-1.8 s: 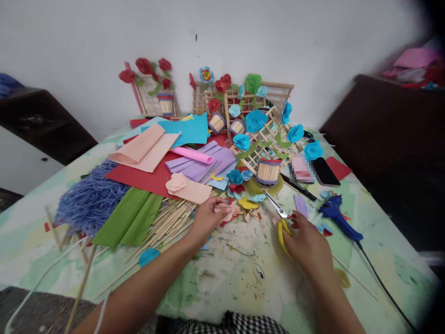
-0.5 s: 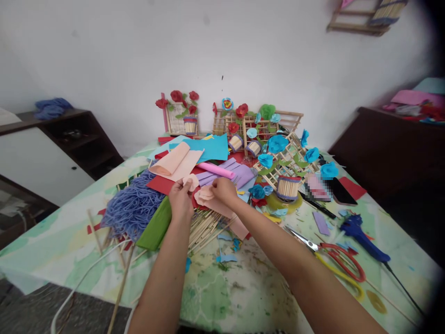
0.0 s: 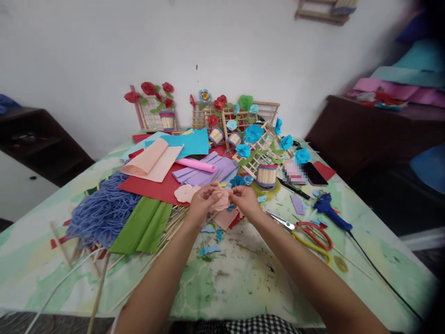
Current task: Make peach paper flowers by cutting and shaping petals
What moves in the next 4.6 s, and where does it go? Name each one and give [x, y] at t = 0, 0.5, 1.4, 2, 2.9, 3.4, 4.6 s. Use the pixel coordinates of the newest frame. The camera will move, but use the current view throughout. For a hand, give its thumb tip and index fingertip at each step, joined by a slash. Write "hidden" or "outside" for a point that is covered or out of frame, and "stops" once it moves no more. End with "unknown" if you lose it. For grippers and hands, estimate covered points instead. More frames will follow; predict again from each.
stack of peach paper petals: [220, 199] [241, 220] [247, 216] stops
left hand: [222, 195]/[220, 192] [246, 217]/[239, 204] [245, 212]/[243, 212] [242, 208]/[242, 210] [249, 217]/[245, 211] [248, 220]/[244, 212] [245, 216]/[242, 205]
right hand: [228, 195]/[227, 197] [249, 214]/[249, 224] [258, 209]/[256, 213] [250, 216]/[248, 219] [250, 214]/[249, 217] [250, 215]/[250, 221] [251, 215]/[248, 211]

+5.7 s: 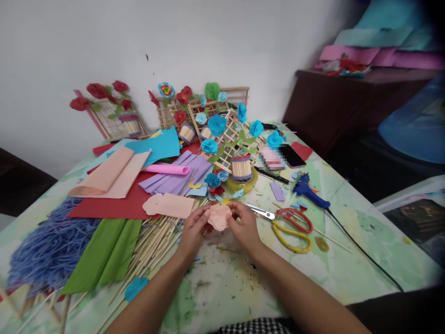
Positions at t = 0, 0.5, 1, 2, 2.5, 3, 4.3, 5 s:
stack of peach paper petals: [219, 217] [220, 217] [220, 216] [219, 221] [202, 213] [118, 193] [166, 197] [217, 215]
left hand: [211, 211]/[214, 208] [220, 217]/[218, 210] [224, 226]/[219, 204] [219, 220]/[217, 205] [204, 208]/[200, 195] [122, 191]/[112, 189] [167, 199]/[155, 186] [208, 211]/[209, 206]
right hand: [228, 216]/[224, 207] [229, 218]/[224, 208] [230, 217]/[226, 207] [229, 220]/[224, 210] [227, 215]/[225, 207] [164, 198]/[168, 196] [172, 196]/[174, 196] [225, 211]/[223, 211]

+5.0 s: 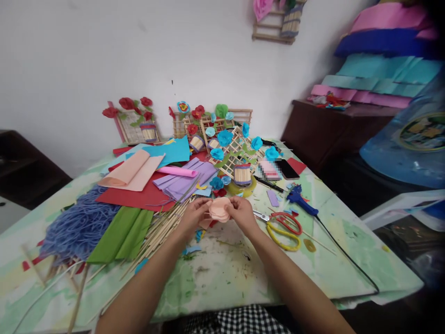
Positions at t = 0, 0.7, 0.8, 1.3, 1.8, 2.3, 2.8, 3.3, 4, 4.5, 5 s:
stack of peach paper petals: [220, 210] [225, 211] [225, 211] [225, 211] [225, 211] [224, 211] [224, 212] [223, 212] [209, 180] [215, 200] [232, 234]
peach paper strip: [206, 224] [206, 224] [206, 224] [206, 224] [206, 224] [206, 224] [206, 224] [206, 224] [206, 224] [206, 208] [207, 198]
single peach paper petal: hidden hidden hidden hidden hidden hidden hidden hidden [224, 234] [209, 214] hidden
left hand: [214, 204]/[214, 202] [222, 212]/[220, 210] [221, 212]/[218, 210] [221, 210]/[220, 211] [220, 208]/[220, 212] [219, 209]/[220, 212] [222, 210]/[220, 214] [217, 207]/[218, 211] [223, 228]/[229, 227] [206, 211]/[215, 203] [196, 201]/[198, 197]
right hand: [227, 207]/[225, 207] [231, 213]/[226, 210] [231, 214]/[226, 210] [228, 212]/[226, 209] [231, 208]/[226, 211] [229, 208]/[226, 212] [228, 209]/[227, 214] [230, 208]/[228, 213] [217, 175]/[216, 179] [223, 194]/[222, 198] [238, 223]/[238, 222]

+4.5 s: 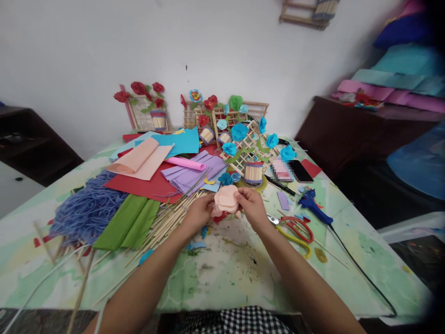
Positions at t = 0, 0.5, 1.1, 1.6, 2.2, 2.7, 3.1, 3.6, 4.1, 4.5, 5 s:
stack of peach paper petals: [227, 199] [240, 235] stops
single peach paper petal: [216, 211] hidden hidden [232, 218] [236, 222] [240, 222] [239, 224] [238, 222] [239, 223] [242, 218] [241, 223]
left hand: [214, 208]/[223, 200] [204, 196]/[206, 191] [225, 207]/[222, 199] [233, 216]/[230, 208] [239, 221]/[236, 213] stops
right hand: [234, 192]/[233, 196] [246, 224]/[245, 222] [277, 225]/[275, 222] [288, 234]/[283, 221] [237, 225]/[238, 226] [244, 221]/[242, 221] [243, 224]/[242, 223] [245, 226]/[242, 219] [244, 227]/[242, 219] [249, 223]/[247, 215] [245, 224]/[243, 218]

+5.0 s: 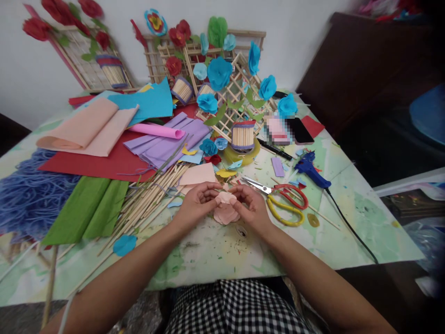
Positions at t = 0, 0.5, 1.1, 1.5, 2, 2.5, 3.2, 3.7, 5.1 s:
left hand: [224, 200]/[223, 188] [225, 203]/[222, 187] [221, 199]/[220, 185] [224, 203]/[222, 187] [225, 201]/[223, 189] [227, 201]/[224, 192] [226, 200]/[223, 194] [225, 199]/[222, 198] [224, 205]/[224, 191]
right hand: [230, 200]/[229, 193] [230, 200]/[233, 199] [226, 204]/[225, 204] [227, 201]/[229, 194] [230, 199]/[232, 194] [230, 199]/[232, 194] [228, 200]/[229, 201] [228, 200]/[229, 197] [227, 205]/[223, 206]

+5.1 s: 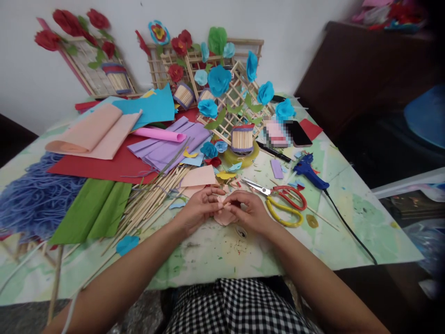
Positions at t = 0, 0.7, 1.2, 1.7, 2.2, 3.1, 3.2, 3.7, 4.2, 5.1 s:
left hand: [224, 206]/[224, 192] [228, 206]/[224, 191] [226, 203]/[223, 196] [227, 204]/[227, 202] [226, 202]/[225, 202] [225, 201]/[225, 201] [225, 202]/[225, 202] [228, 206]/[226, 206] [226, 205]/[223, 201] [225, 196]/[225, 205]
right hand: [227, 206]/[223, 207] [227, 202]/[231, 199] [227, 204]/[227, 194] [227, 200]/[228, 201] [227, 203]/[228, 202] [228, 203]/[227, 203] [228, 203]/[226, 203] [226, 205]/[230, 203] [226, 204]/[226, 205] [235, 195]/[234, 198]

